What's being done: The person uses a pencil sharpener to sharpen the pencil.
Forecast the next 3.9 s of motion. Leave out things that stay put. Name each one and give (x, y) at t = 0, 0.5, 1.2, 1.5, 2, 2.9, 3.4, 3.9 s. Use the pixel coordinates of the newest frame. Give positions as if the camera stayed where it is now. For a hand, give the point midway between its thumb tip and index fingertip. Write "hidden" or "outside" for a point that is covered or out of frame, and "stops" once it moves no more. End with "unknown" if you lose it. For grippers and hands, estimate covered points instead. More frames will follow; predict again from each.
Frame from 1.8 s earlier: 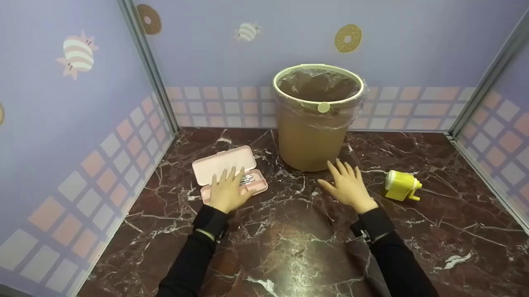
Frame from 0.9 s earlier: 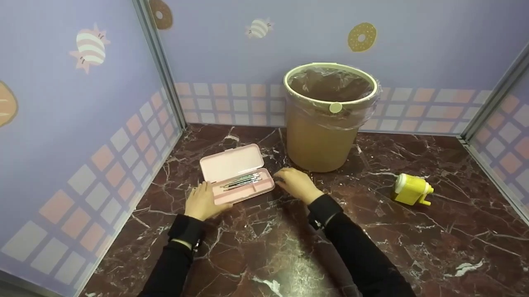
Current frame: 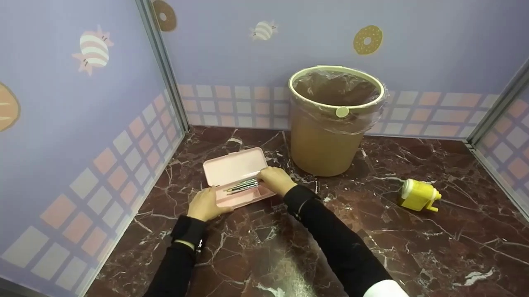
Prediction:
teal pencil: hidden hidden hidden hidden hidden (251, 178) (279, 180) (310, 180)
right hand: (259, 180) (258, 181) (261, 177) (262, 176) (263, 176) (266, 177) (282, 180) (309, 188)

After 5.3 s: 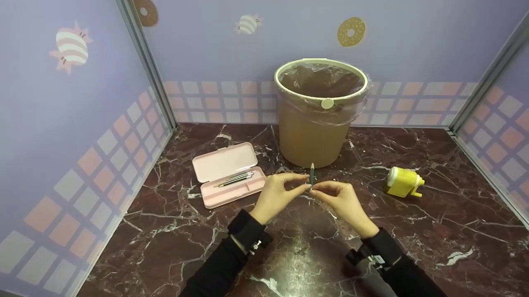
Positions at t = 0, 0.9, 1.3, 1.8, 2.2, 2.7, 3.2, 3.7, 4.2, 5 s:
teal pencil: (312, 176) (312, 179) (309, 187) (310, 192) (308, 191) (309, 191) (311, 191) (307, 193) (304, 193) (302, 193)
yellow hand-crank pencil sharpener: (403, 182) (403, 182) (403, 182) (403, 182) (403, 182) (403, 182) (403, 182) (399, 182) (402, 182) (385, 184)
left hand: (306, 179) (306, 183) (299, 186) (297, 190) (297, 187) (297, 188) (296, 189) (293, 190) (289, 190) (287, 191)
right hand: (309, 188) (308, 191) (314, 190) (314, 190) (316, 188) (320, 189) (335, 187) (387, 173) (403, 176) (386, 179)

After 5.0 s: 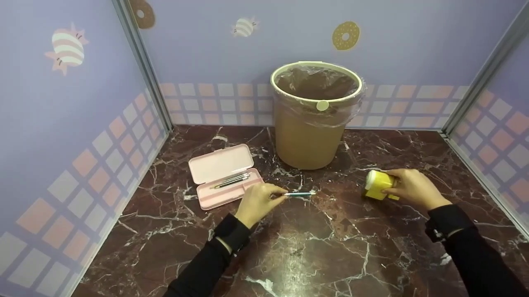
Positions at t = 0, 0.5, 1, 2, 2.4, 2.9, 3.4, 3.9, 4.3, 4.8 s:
teal pencil: (298, 194) (299, 197) (294, 201) (293, 205) (295, 205) (299, 206) (300, 206) (297, 205) hidden hidden
yellow hand-crank pencil sharpener: (379, 185) (338, 199) (323, 205) (319, 209) (320, 209) (319, 210) (318, 210) (315, 210) (309, 209) (309, 208)
left hand: (283, 192) (284, 194) (281, 197) (281, 202) (283, 202) (289, 204) (292, 203) (300, 202) (301, 208) (300, 210)
right hand: (380, 180) (339, 193) (326, 200) (318, 205) (319, 205) (318, 205) (318, 205) (314, 205) (307, 205) (309, 205)

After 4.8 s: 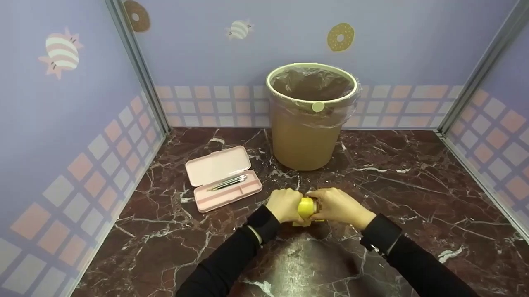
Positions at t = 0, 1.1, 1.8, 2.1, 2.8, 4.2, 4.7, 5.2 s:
right hand: (306, 206) (317, 224) (321, 213) (320, 205) (317, 190) (317, 201) (318, 210) (315, 218)

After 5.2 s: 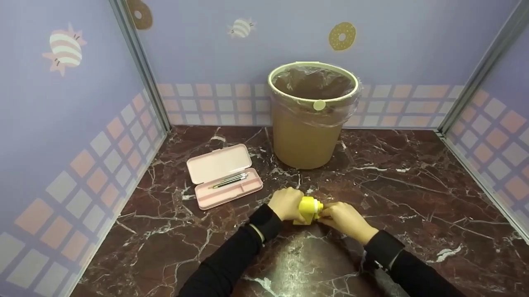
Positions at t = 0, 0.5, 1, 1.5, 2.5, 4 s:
right hand: (315, 216) (317, 222) (320, 224) (321, 217) (322, 198) (318, 189)

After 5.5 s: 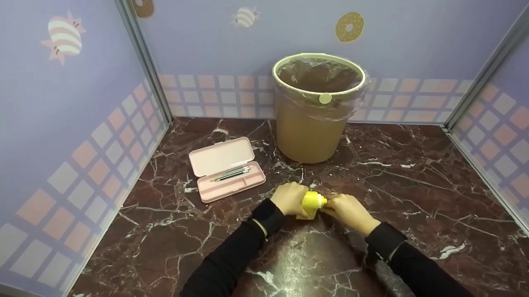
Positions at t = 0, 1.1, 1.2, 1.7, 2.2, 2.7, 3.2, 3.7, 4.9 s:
right hand: (319, 208) (321, 219) (323, 219) (324, 211) (324, 202) (324, 197) (325, 191) stops

